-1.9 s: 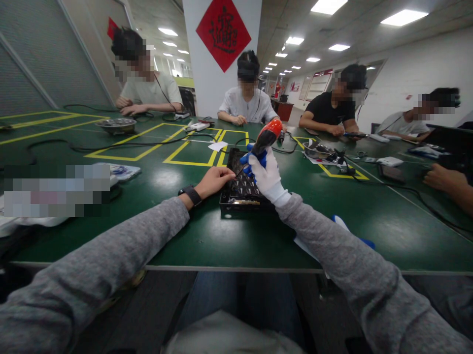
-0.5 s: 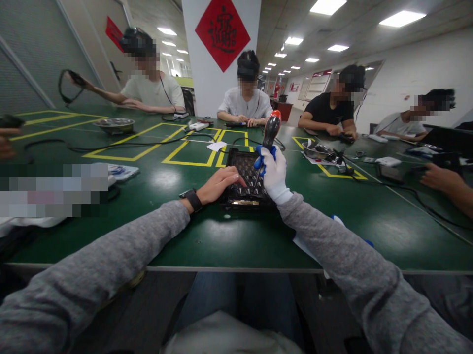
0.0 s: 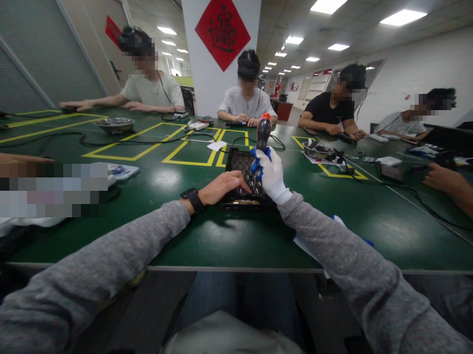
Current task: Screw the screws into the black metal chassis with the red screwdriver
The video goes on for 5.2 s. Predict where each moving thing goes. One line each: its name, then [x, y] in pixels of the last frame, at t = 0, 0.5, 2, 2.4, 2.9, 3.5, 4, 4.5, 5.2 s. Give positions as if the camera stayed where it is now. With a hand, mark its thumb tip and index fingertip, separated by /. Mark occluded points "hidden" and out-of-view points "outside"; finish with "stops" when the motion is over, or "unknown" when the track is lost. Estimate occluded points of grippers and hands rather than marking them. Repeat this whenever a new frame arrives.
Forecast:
red and black screwdriver: [261, 148] [260, 148] [261, 149] [262, 149] [266, 148] [270, 148] [272, 148] [280, 163] [287, 155]
left hand: [241, 180]/[251, 192] [242, 181]/[250, 193] [240, 177]/[247, 193] [240, 179]/[247, 194] [241, 179]/[251, 193] [242, 178]/[250, 193] [243, 178]/[252, 192] [236, 163]/[244, 174] [231, 163]/[232, 160]
right hand: [259, 150]/[255, 155] [258, 151]/[254, 156] [259, 150]/[255, 154] [260, 149]/[256, 154] [264, 148]/[259, 152] [268, 147]/[263, 152] [271, 147]/[263, 151] [275, 162]/[280, 167] unknown

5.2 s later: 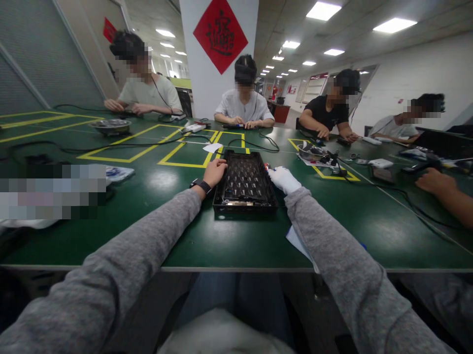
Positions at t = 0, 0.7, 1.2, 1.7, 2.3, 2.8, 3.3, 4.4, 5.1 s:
red and black screwdriver: [281, 157] [288, 148] [258, 149] [254, 149] stops
left hand: [226, 165]/[227, 162] [243, 167]/[244, 166] [253, 184]/[252, 186] [252, 188]/[249, 188] stops

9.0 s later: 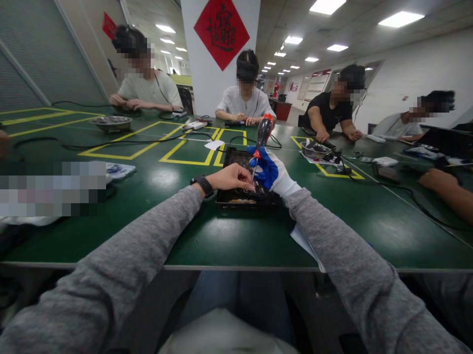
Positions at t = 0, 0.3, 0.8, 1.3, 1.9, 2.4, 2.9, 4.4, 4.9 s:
red and black screwdriver: [259, 148] [259, 147] [259, 147] [258, 147] [257, 148] [258, 147] [259, 147] [275, 148] [276, 146]
left hand: [253, 191]/[252, 190] [253, 192]/[256, 190] [253, 192]/[256, 190] [253, 192]/[257, 191] [252, 193]/[254, 191] [253, 192]/[253, 190] [253, 192]/[254, 191] [247, 163]/[241, 171] [248, 181]/[247, 171]
right hand: [261, 148]/[249, 150] [265, 145]/[250, 149] [262, 148]/[250, 150] [262, 147]/[249, 151] [261, 149]/[250, 150] [261, 148]/[249, 150] [262, 147]/[250, 149] [266, 149]/[265, 151] [272, 145]/[267, 144]

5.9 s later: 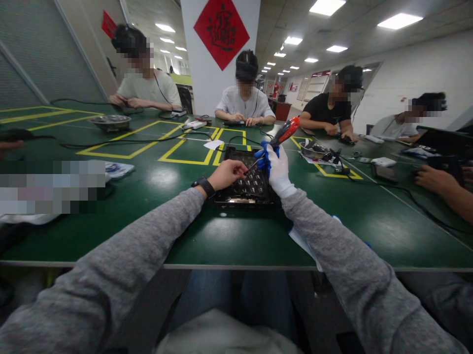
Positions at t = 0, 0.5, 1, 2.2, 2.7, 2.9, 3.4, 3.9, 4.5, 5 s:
red and black screwdriver: [275, 145] [280, 142] [270, 147] [265, 149] [271, 148] [269, 148] [260, 148] stops
left hand: [245, 178]/[248, 174] [249, 179]/[252, 170] [251, 160]/[253, 189] [257, 169]/[252, 194] [258, 174]/[255, 187] [258, 188]/[258, 187] [257, 191]/[256, 191] [256, 189]/[257, 190] [256, 194]/[258, 192] [257, 193]/[261, 192]
right hand: [269, 145]/[265, 144] [276, 144]/[270, 145] [267, 148]/[260, 154] [259, 152]/[256, 158] [268, 147]/[261, 155] [265, 146]/[259, 154] [261, 146]/[254, 150] stops

